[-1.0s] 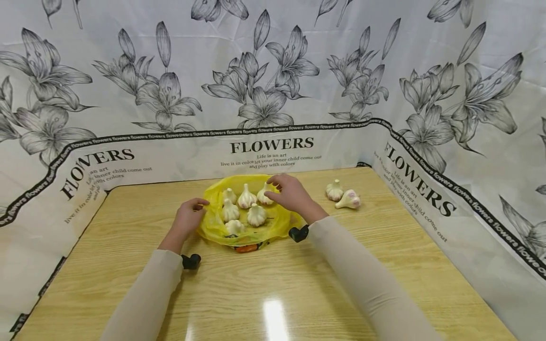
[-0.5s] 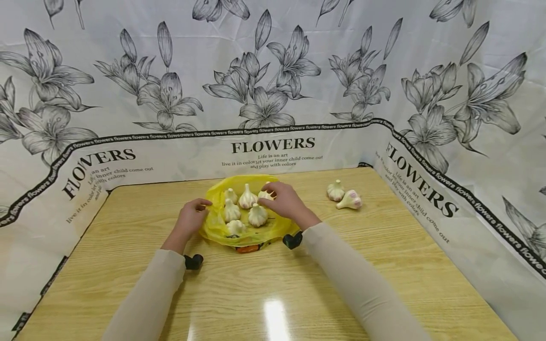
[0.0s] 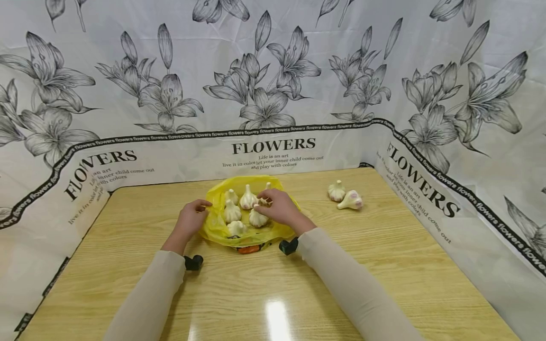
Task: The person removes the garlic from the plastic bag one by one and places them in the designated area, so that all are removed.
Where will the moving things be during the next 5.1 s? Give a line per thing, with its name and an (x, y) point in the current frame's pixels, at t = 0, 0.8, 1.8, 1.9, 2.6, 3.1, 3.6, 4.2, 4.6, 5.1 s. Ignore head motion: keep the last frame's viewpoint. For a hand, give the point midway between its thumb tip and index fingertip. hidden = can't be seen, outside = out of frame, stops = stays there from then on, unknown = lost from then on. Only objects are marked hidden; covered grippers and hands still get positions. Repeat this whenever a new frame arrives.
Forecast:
white garlic bulb: (258, 218) (256, 218) (254, 216) (254, 215) (266, 202) (279, 196) (295, 186) (314, 184) (319, 192) (321, 200)
right hand: (265, 202) (262, 208) (262, 205) (263, 203) (277, 190) (292, 182) (309, 174) (328, 172) (333, 179) (334, 187)

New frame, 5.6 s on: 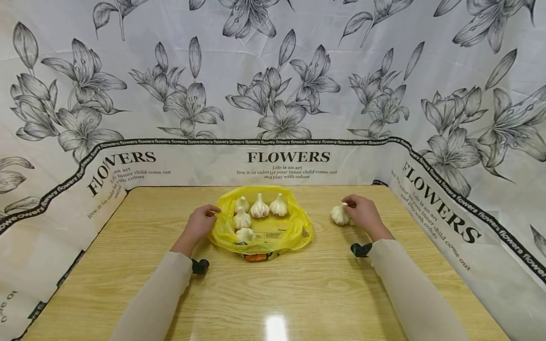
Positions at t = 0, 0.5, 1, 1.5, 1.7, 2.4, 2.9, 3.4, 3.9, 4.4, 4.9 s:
right hand: (351, 203) (351, 203) (350, 198) (331, 196) (323, 196) (297, 204) (278, 215) (264, 226) (256, 233) (255, 232) (256, 227)

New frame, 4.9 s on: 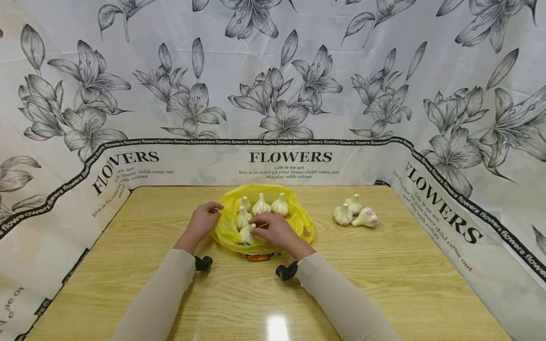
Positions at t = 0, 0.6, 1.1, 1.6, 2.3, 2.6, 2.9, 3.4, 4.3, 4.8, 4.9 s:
white garlic bulb: (247, 234) (258, 229) (274, 223) (294, 217) (315, 217) (322, 217) (327, 218) (339, 221) (351, 227) stops
right hand: (258, 226) (269, 218) (284, 211) (304, 205) (326, 206) (333, 205) (338, 207) (350, 211) (364, 216) (369, 218) (370, 218)

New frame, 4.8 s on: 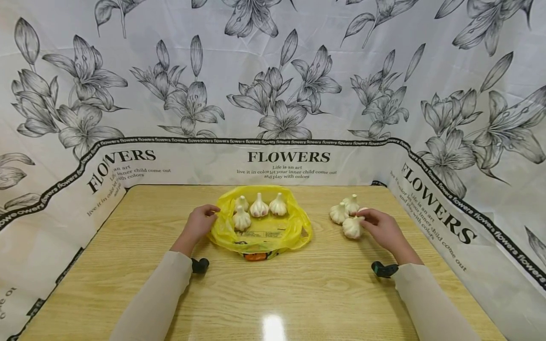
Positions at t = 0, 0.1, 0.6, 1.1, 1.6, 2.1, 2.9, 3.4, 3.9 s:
right hand: (366, 217) (367, 218) (369, 216) (360, 208) (341, 205) (321, 204) (287, 204) (274, 203) (263, 204)

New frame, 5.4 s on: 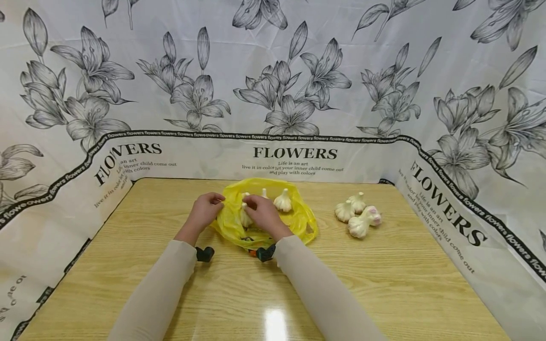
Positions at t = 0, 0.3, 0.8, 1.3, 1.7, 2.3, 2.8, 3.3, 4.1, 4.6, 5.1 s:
white garlic bulb: (246, 218) (246, 218) (247, 217) (252, 214) (262, 211) (281, 204) (291, 196) (301, 188) (313, 184) (321, 184) (328, 189)
right hand: (251, 203) (251, 206) (255, 204) (261, 204) (270, 200) (290, 191) (301, 183) (311, 175) (324, 171) (331, 176) (339, 179)

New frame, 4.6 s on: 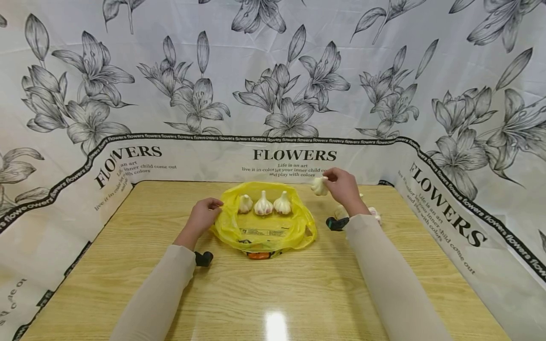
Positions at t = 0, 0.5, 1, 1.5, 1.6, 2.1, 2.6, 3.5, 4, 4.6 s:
white garlic bulb: (320, 186) (328, 190) (332, 191) (334, 195) (334, 196) (337, 198) stops
right hand: (331, 177) (339, 181) (343, 182) (346, 186) (346, 187) (350, 188) (350, 186) (323, 177) (305, 178) (286, 185)

